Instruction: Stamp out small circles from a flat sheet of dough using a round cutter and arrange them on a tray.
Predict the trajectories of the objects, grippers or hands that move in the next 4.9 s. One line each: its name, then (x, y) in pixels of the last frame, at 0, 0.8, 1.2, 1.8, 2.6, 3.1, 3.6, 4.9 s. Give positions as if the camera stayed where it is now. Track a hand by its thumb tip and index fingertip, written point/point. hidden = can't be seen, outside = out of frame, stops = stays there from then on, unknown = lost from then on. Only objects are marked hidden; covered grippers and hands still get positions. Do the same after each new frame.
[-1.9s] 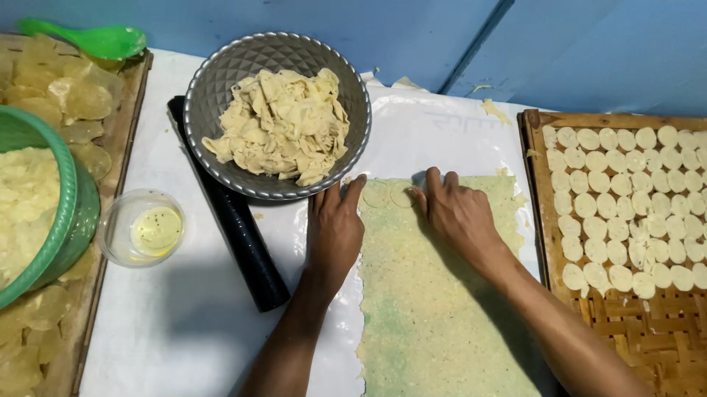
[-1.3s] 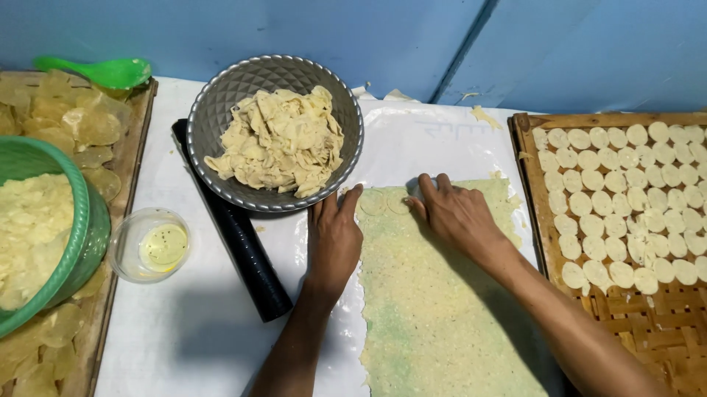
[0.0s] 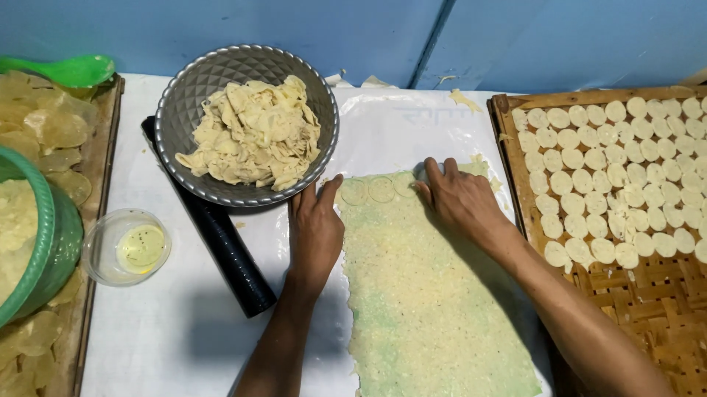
small translucent round cutter: (423, 176) (462, 170) (453, 179) (450, 174) (483, 178) (479, 170) (513, 173) (350, 222)
right hand: (419, 183)/(429, 176) (457, 183)/(463, 162) (447, 189)/(457, 170) (447, 182)/(457, 175) (480, 191)/(490, 170) (471, 177)/(488, 172) (506, 178)/(519, 161) (351, 236)/(362, 209)

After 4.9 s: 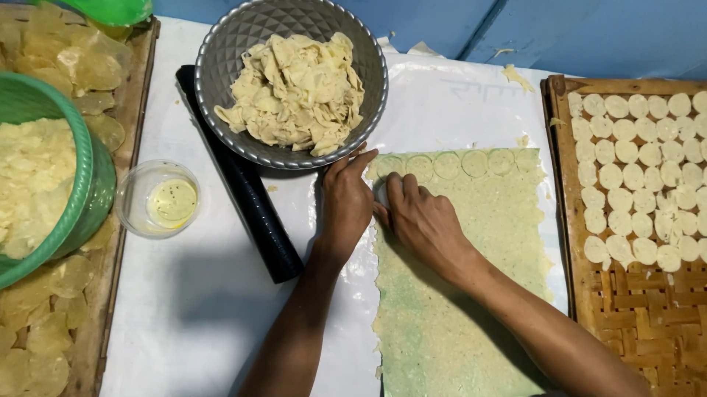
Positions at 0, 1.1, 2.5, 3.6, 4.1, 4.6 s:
small translucent round cutter: (382, 194) (411, 195) (383, 197) (411, 195) stops
right hand: (382, 208)/(395, 182) (407, 211)/(419, 188) (383, 215)/(394, 187) (408, 206)/(420, 183) stops

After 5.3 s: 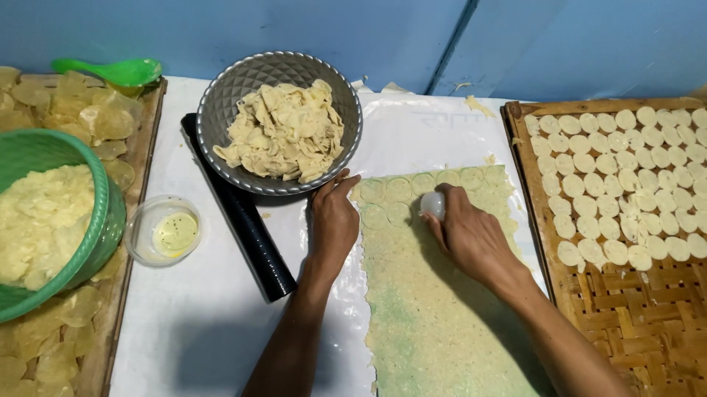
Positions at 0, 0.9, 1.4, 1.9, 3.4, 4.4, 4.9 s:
small translucent round cutter: (432, 205) (417, 206) (416, 204) (417, 205) (443, 202) (471, 202) (474, 203)
right hand: (429, 220)/(439, 200) (411, 213)/(423, 202) (408, 213)/(422, 201) (412, 214)/(423, 203) (434, 209)/(446, 201) (465, 209)/(476, 201) (468, 213)/(473, 202)

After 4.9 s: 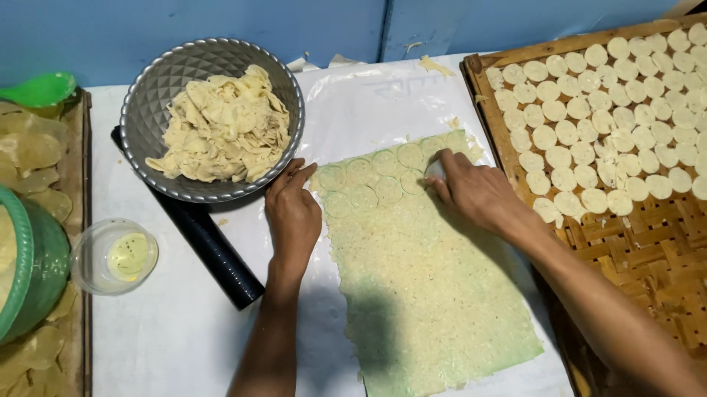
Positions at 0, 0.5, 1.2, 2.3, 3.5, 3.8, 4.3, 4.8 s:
small translucent round cutter: (436, 172) (466, 168) (457, 167) (339, 229) (338, 230) (381, 222) (369, 222) (367, 224)
right hand: (431, 184)/(437, 171) (459, 182)/(469, 160) (448, 176)/(466, 169) (332, 240)/(353, 221) (331, 241)/(347, 219) (378, 235)/(385, 205) (360, 233)/(384, 219) (361, 234)/(379, 214)

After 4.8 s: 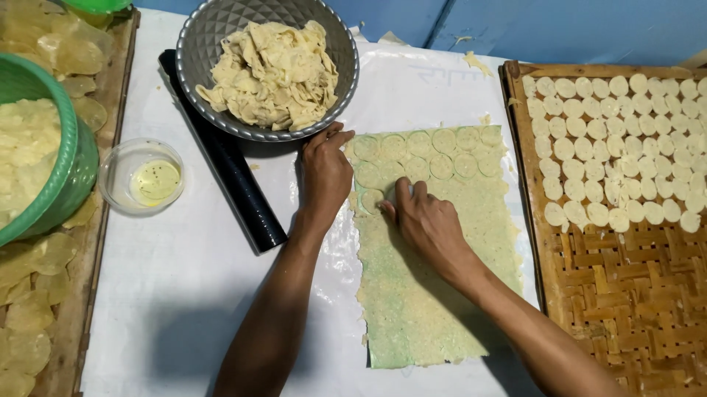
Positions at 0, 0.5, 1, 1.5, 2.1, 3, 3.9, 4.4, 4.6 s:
small translucent round cutter: (392, 196) (392, 195) (423, 203) (417, 199) (417, 195) (446, 194) (486, 189) (468, 191) (469, 192)
right hand: (386, 205)/(405, 189) (388, 202)/(402, 190) (418, 215)/(429, 193) (413, 209)/(426, 194) (408, 202)/(424, 188) (437, 200)/(455, 192) (481, 202)/(490, 185) (459, 196)/(477, 190) (459, 197)/(472, 193)

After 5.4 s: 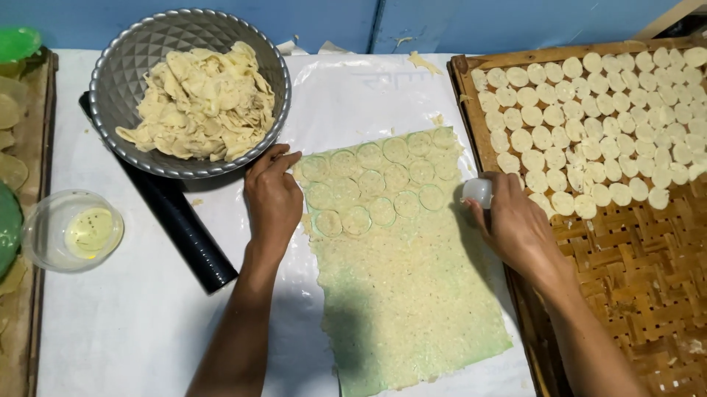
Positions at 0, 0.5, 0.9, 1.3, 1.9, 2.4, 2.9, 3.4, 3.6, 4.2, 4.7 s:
small translucent round cutter: (477, 193) (452, 186) (450, 190) (475, 160) (454, 138) (461, 119) (461, 144) (357, 238) (334, 244) (321, 239) (319, 238)
flat greenish dough sheet: (395, 257) (395, 257) (395, 257) (395, 257) (395, 258) (393, 244) stops
left hand: (281, 176)/(299, 155) (280, 177)/(299, 155) (280, 178)/(299, 155) (282, 177)/(294, 154) (288, 179)/(282, 149) (282, 175)/(278, 143) (282, 165)/(280, 164) (281, 163)/(288, 146) stops
right hand: (473, 206)/(486, 185) (440, 194)/(458, 190) (442, 196)/(461, 192) (463, 157)/(478, 160) (457, 121)/(449, 141) (477, 105)/(466, 121) (463, 137)/(463, 139) (350, 253)/(360, 225) (328, 257)/(340, 230) (317, 254)/(336, 228) (317, 252)/(332, 224)

